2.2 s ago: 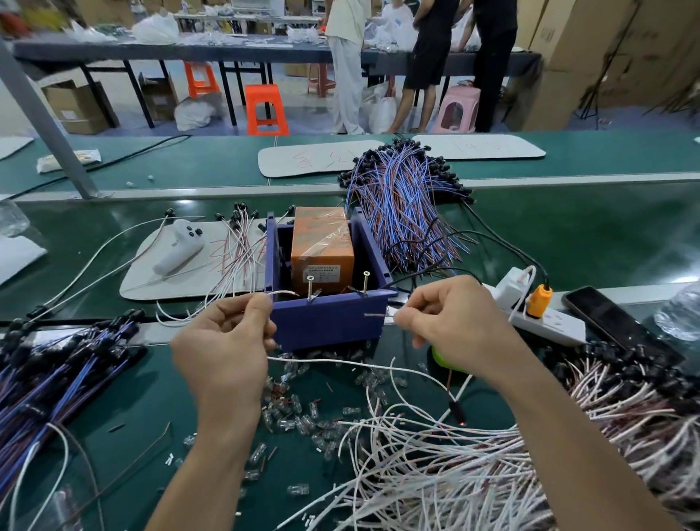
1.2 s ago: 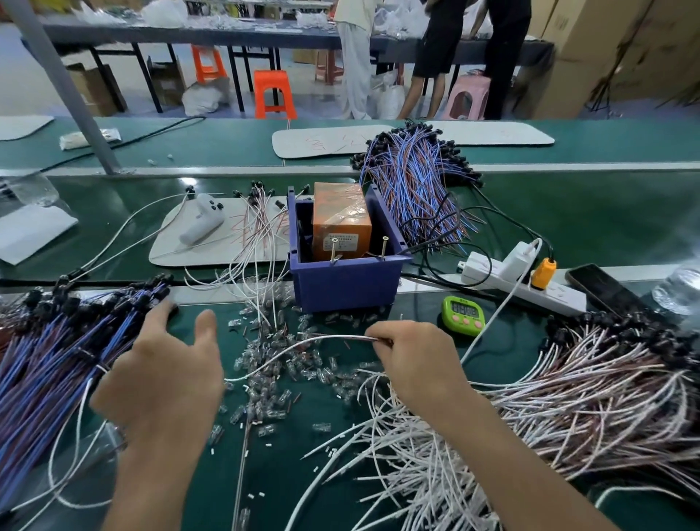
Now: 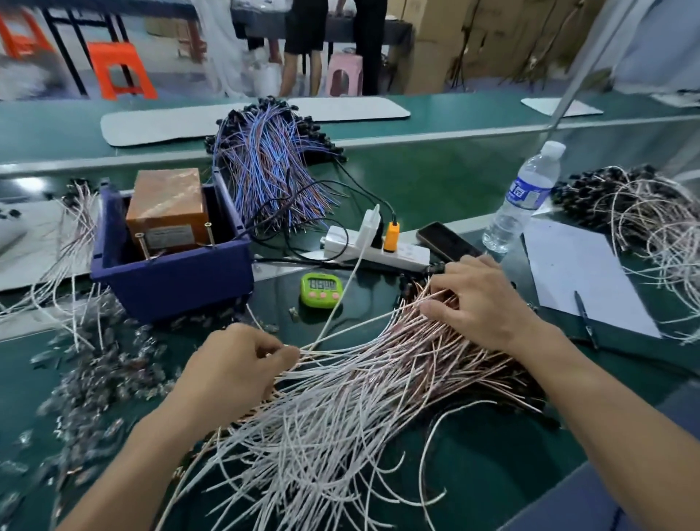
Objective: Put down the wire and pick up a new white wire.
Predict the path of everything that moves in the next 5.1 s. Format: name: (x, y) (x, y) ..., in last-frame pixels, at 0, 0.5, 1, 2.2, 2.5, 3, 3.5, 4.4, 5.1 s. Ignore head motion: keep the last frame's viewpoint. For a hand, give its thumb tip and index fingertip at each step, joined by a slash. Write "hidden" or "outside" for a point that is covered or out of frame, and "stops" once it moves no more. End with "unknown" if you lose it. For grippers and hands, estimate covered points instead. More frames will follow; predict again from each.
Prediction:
white wire with black socket: (352, 327) (343, 351) hidden hidden hidden hidden hidden hidden hidden
white wire with black socket: outside outside outside outside outside outside (15, 307) (121, 315) (153, 324)
left hand: (297, 342)/(288, 372) (304, 362)/(298, 370) (134, 341)/(147, 372) outside outside outside (3, 344)/outside outside (154, 321)/(158, 325)
right hand: (417, 297)/(435, 304) (420, 298)/(411, 303) (169, 356)/(152, 365) outside outside (33, 231)/(22, 250) (166, 259)/(136, 258) (209, 274)/(196, 285) (189, 319)/(184, 328)

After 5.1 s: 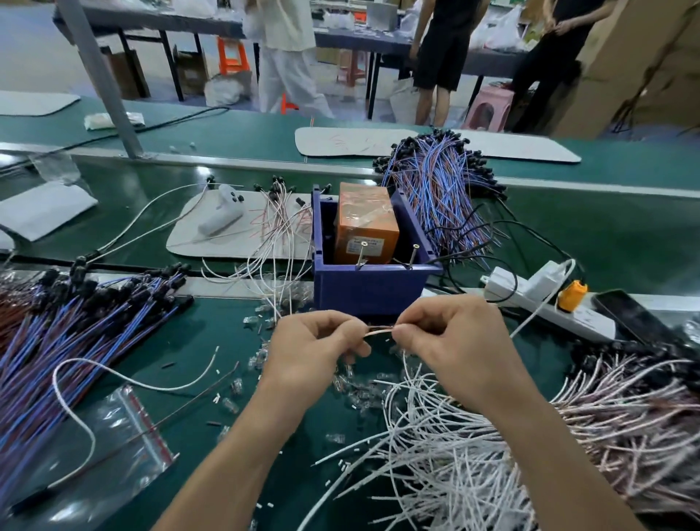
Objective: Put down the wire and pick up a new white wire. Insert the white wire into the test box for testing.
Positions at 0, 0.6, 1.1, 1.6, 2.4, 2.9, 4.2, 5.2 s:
white wire with black socket: (378, 330) (344, 304) (362, 312) (354, 369) (344, 407) (358, 352) (360, 340) (362, 345)
left hand: (360, 322)/(370, 328) (258, 325)/(272, 327) (270, 303)/(278, 313) (376, 320)/(365, 330) (361, 344)/(371, 326) (328, 311)/(331, 315) (326, 262)/(327, 262) (328, 268)/(329, 271)
right hand: (394, 331)/(396, 340) (434, 306)/(439, 318) (445, 316)/(443, 315) (372, 311)/(368, 330) (373, 300)/(369, 298) (445, 283)/(440, 266) (441, 278)/(442, 280) (430, 280)/(435, 283)

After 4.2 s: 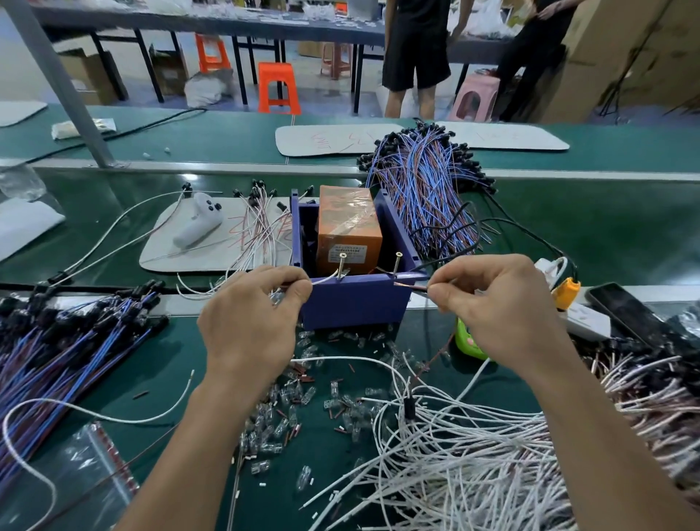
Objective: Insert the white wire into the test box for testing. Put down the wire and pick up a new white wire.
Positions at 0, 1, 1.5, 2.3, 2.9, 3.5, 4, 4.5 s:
white wire with black socket: (345, 358) (347, 363) (279, 387) (261, 406) (348, 365) (356, 358) (520, 392) (540, 420)
left hand: (304, 277)/(305, 277) (305, 283)/(306, 287) (203, 301)/(201, 312) (170, 345)/(120, 306) (324, 373)/(337, 358) (319, 375)/(325, 368) (448, 405)/(464, 409) (530, 448)/(522, 394)
right hand: (426, 288)/(428, 292) (416, 291)/(421, 294) (312, 335)/(321, 346) (339, 402)/(338, 380) (365, 360)/(368, 370) (426, 348)/(414, 351) outside/(683, 357) (668, 391)/(620, 347)

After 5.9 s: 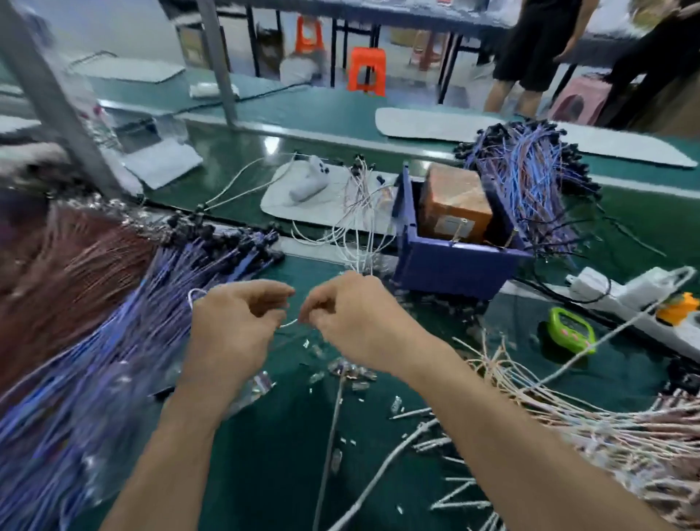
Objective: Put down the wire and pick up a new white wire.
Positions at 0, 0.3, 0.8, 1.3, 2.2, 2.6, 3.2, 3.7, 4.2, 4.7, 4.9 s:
white wire with black socket: (195, 291) (195, 291) (235, 312) (317, 296) (340, 283) (333, 279) (334, 257) (343, 240) (339, 244) (313, 287) (304, 287)
left hand: (275, 319)/(295, 299) (204, 313)/(203, 304) (198, 303)/(201, 280) (287, 313)/(295, 303) (319, 297)/(327, 283) (314, 283)/(319, 276) (293, 280)/(295, 263) (356, 319)/(372, 301) (331, 333)/(350, 319) (323, 342)/(344, 331) (327, 337)/(341, 336)
right hand: (318, 309)/(297, 322) (284, 324)/(246, 308) (292, 313)/(283, 319) (385, 301)/(372, 302) (387, 312)/(379, 279) (355, 286)/(344, 295) (418, 314)/(410, 310) (384, 299)/(381, 304) (391, 325)/(390, 327) (357, 388)/(366, 387) (362, 369)/(376, 380)

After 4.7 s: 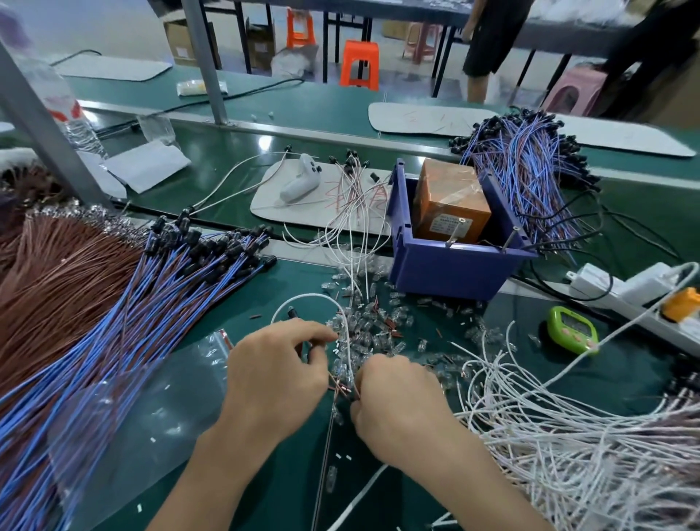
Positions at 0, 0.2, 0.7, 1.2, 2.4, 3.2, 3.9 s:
white wire with black socket: (308, 294) (298, 296) (278, 231) (244, 276) (307, 287) (373, 339) (386, 303)
left hand: (320, 351)/(342, 339) (324, 347)/(339, 345) (363, 362)/(360, 382) (335, 378)/(347, 369) (361, 313)/(374, 313) (373, 343)/(380, 326) (383, 313)/(386, 288)
right hand: (357, 397)/(366, 397) (362, 378)/(376, 390) (338, 327)/(340, 335) (325, 327)/(326, 335) (355, 356)/(365, 363) (381, 347)/(354, 273) (418, 321)/(406, 327)

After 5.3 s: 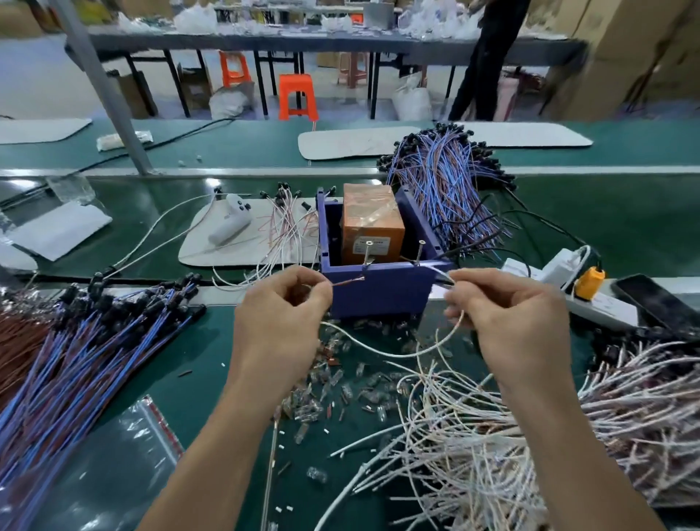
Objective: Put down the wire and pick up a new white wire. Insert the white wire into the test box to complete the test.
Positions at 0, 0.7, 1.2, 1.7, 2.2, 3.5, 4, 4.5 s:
white wire with black socket: (394, 355) (341, 324) (314, 333) (365, 363) (410, 334) (401, 334) (439, 342) (516, 331)
left hand: (328, 282)/(333, 283) (314, 265)/(322, 282) (282, 280)/(276, 309) (316, 279)/(318, 275) (341, 259)/(346, 257) (335, 263)/(344, 264) (434, 307)/(437, 300) (537, 372)/(551, 374)
right hand: (456, 286)/(448, 275) (344, 355)/(353, 379) (338, 327)/(330, 323) (417, 307)/(413, 286) (487, 278)/(478, 284) (445, 294)/(444, 296) (418, 288)/(426, 291) (503, 264)/(511, 264)

